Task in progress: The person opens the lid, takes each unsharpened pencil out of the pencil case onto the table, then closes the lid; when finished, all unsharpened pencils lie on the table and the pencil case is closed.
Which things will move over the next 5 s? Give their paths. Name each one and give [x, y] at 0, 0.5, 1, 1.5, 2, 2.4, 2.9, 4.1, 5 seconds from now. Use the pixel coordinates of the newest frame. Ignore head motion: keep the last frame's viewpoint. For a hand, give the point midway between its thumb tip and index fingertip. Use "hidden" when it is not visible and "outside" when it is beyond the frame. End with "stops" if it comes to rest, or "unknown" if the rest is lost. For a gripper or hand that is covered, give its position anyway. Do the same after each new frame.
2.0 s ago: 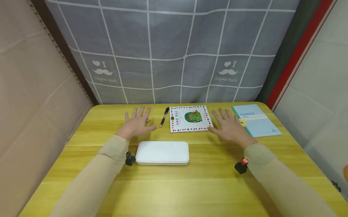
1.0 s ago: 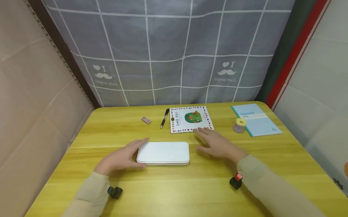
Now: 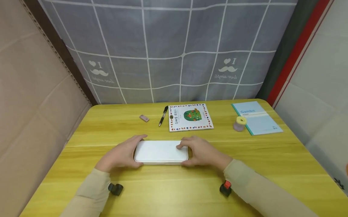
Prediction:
white pencil case: [162, 152] [161, 152] [161, 151] [161, 151] [162, 148] [163, 145] stops
right hand: [179, 158] [179, 158] [179, 156] [180, 145] [183, 131] [186, 134] [186, 134] [172, 146] [206, 134]

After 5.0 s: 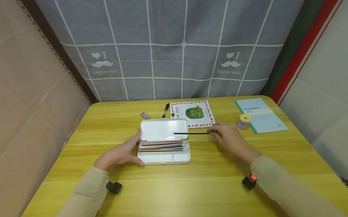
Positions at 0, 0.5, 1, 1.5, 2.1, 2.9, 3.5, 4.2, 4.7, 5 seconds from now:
black pencil: [197, 133] [214, 134] stops
green pencil: hidden hidden hidden hidden hidden hidden hidden [172, 138] [203, 133] [215, 136]
right hand: [209, 133] [225, 133] [226, 136] [227, 136] [205, 135] [178, 146] [175, 147] [186, 140] [216, 135] [228, 137]

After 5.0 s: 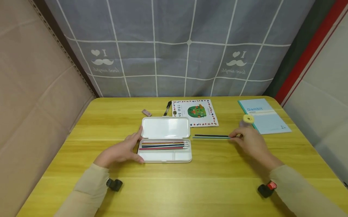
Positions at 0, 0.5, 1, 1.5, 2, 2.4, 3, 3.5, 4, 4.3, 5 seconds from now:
green pencil: [216, 138] [219, 140] [219, 140] [224, 143] stops
dark blue pencil: hidden hidden hidden hidden [164, 145] [165, 146] [165, 146] [165, 146] [167, 144] [178, 144] [206, 141]
right hand: [230, 139] [232, 141] [232, 141] [210, 136] [182, 147] [180, 147] [180, 147] [180, 146] [184, 144] [194, 144] [222, 143]

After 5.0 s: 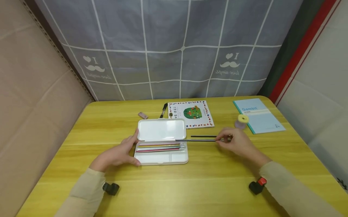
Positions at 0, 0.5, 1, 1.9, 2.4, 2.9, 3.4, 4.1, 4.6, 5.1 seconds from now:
dark blue pencil: [201, 140] [211, 142] [213, 144] stops
right hand: [217, 142] [226, 144] [229, 145] [228, 144] [205, 144] [183, 147] [176, 148] stops

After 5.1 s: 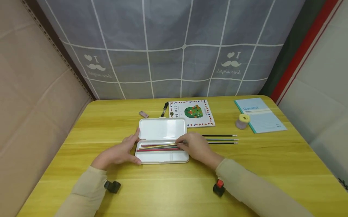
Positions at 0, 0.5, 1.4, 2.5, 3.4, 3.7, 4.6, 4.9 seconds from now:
yellow pencil: [164, 146] [169, 147] [196, 139] [216, 142] [215, 148] stops
right hand: [176, 146] [181, 145] [211, 138] [235, 144] [231, 147] [230, 148] [210, 141] [192, 141]

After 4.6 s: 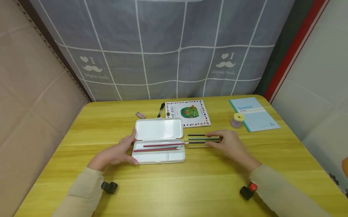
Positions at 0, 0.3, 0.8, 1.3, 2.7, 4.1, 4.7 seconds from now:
red pencil: [166, 145] [166, 145] [166, 145] [164, 145] [189, 147] [212, 150] [214, 150]
right hand: [206, 141] [189, 141] [176, 144] [174, 146] [201, 148] [223, 151] [208, 142]

